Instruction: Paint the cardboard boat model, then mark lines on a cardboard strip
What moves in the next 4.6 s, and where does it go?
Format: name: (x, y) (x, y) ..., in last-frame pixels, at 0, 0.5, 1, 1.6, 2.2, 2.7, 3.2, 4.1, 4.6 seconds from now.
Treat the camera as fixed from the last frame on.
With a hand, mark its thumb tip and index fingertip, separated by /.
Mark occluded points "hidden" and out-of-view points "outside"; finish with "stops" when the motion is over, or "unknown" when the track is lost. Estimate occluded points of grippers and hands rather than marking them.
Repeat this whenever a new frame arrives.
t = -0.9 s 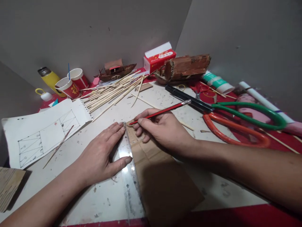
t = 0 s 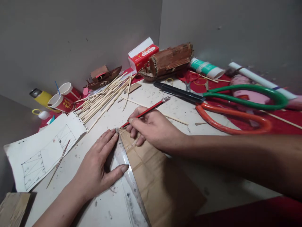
red and black pencil: (145, 112) (142, 116) (141, 116) (141, 117) (138, 121) (144, 115) (142, 115) stops
right hand: (129, 121)/(129, 124) (127, 126)/(127, 127) (127, 126)/(128, 129) (129, 133)/(132, 136) (130, 138)/(132, 143) (128, 127)/(128, 129) (127, 126)/(127, 130) (128, 126)/(127, 129) (127, 128)/(128, 132)

